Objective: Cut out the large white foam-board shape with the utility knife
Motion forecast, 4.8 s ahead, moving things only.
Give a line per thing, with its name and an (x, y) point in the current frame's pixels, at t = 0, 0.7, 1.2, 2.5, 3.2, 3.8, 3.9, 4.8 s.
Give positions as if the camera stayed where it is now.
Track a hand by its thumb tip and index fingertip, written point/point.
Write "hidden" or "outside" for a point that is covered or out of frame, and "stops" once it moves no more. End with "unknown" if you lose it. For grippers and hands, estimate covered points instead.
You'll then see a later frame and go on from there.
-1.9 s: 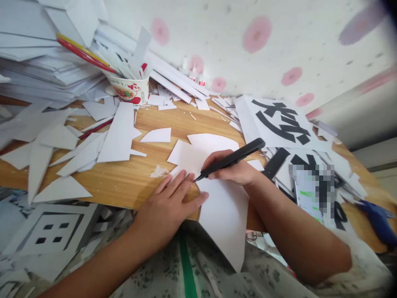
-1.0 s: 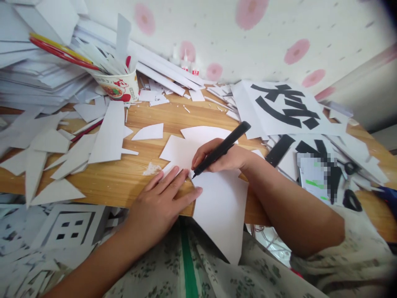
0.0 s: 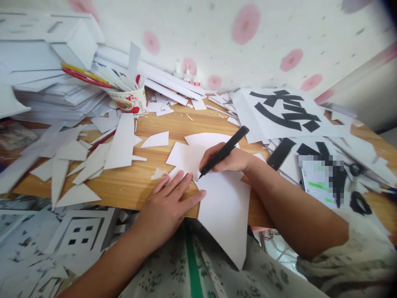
large white foam-board shape: (214, 179) (210, 165) (208, 163) (207, 167) (209, 171) stops
black utility knife: (225, 151) (248, 180) (242, 194) (240, 219) (249, 232) (259, 244) (260, 245) (287, 222)
left hand: (183, 206)/(204, 193) (179, 207)/(196, 185) stops
right hand: (210, 174)/(201, 170) (212, 179)/(217, 172) (211, 185)/(211, 179) (211, 200)/(209, 196) (217, 207)/(215, 202) (223, 213)/(221, 211) (224, 214)/(221, 212) (245, 203)/(247, 201)

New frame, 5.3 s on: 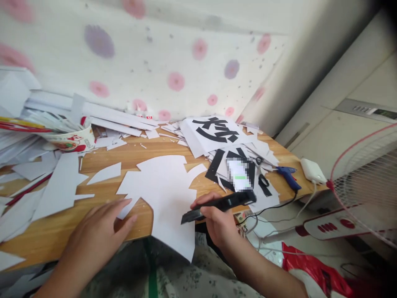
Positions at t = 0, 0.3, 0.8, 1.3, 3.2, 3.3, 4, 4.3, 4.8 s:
large white foam-board shape: (164, 190) (146, 195) (146, 189) (145, 189) (147, 190) (149, 189) (140, 193) (136, 173) (149, 178)
black utility knife: (218, 205) (201, 173) (224, 190) (211, 203) (233, 227) (229, 221) (218, 203) (220, 196) (222, 209)
right hand: (203, 212)/(202, 205) (193, 174)/(193, 173) (206, 187)/(203, 186) (186, 199)/(185, 193) (206, 216)/(205, 210) unknown

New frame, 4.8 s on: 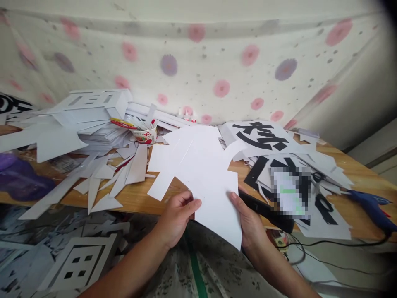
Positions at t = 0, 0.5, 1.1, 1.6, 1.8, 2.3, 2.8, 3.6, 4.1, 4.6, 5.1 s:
large white foam-board shape: (198, 167) (196, 166) (192, 164) (183, 170) (183, 170) (179, 173) (182, 170) (198, 165) (188, 169) (150, 163) (159, 162)
black utility knife: (265, 212) (264, 212) (265, 217) (266, 215) (266, 214) (255, 208) (250, 203) (268, 206) (271, 185) (244, 205) (219, 242)
small white foam-board offcut: (189, 195) (191, 202) (186, 204) (182, 206) (182, 206) (183, 207) (181, 201) (178, 190) (180, 187) (181, 183) (181, 183)
left hand: (203, 200)/(198, 208) (198, 204)/(194, 211) (193, 208)/(191, 215) (193, 214)/(200, 209) (189, 213)/(195, 200) (181, 207)/(186, 200) (189, 200)/(195, 194) (186, 194)/(187, 192) (140, 218)/(170, 204) (151, 189)/(153, 195) (152, 193)/(156, 196)
right hand: (232, 193)/(231, 182) (229, 195)/(230, 185) (227, 195)/(230, 185) (227, 196)/(229, 184) (226, 198)/(229, 184) (220, 197)/(217, 188) (222, 192)/(224, 183) (230, 189)/(232, 180) (234, 180)/(235, 173) (249, 203)/(255, 180) (211, 251)/(202, 233)

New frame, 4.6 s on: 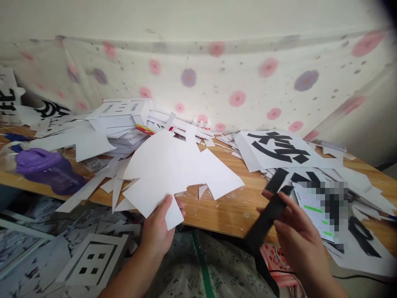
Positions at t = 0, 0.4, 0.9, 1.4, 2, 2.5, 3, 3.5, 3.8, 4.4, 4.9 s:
large white foam-board shape: (174, 168) (183, 168) (213, 173) (222, 177) (228, 181) (227, 180) (230, 182) (228, 180) (229, 183) (230, 180) (221, 179)
black utility knife: (267, 219) (242, 257) (223, 209) (226, 206) (225, 208) (224, 209) (225, 210) (223, 211) (226, 211) (227, 211) (223, 214)
left hand: (175, 194)/(175, 200) (178, 198)/(179, 201) (187, 205)/(190, 206) (194, 210)/(197, 211) (198, 213)/(201, 215) (199, 211)/(201, 214) (200, 211)/(203, 215) (201, 211)/(203, 216) (201, 212)/(203, 218) (202, 211)/(206, 219) (198, 208)/(196, 231)
right hand: (273, 219)/(279, 194) (234, 266)/(223, 245) (221, 215)/(214, 205) (223, 211)/(219, 199) (220, 214)/(217, 198) (219, 215)/(214, 199) (222, 215)/(218, 196) (220, 216)/(214, 206) (223, 214)/(219, 200) (222, 215)/(220, 199) (221, 224)/(211, 209)

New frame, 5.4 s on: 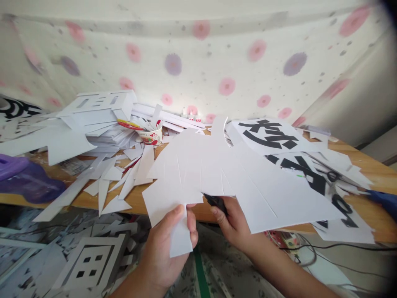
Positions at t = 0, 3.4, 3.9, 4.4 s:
large white foam-board shape: (214, 170) hidden hidden (181, 170)
black utility knife: (216, 202) (238, 172) (249, 189) (263, 183)
right hand: (213, 208)/(208, 194) (237, 181)/(229, 172) (248, 195)/(234, 179) (257, 166)/(261, 171)

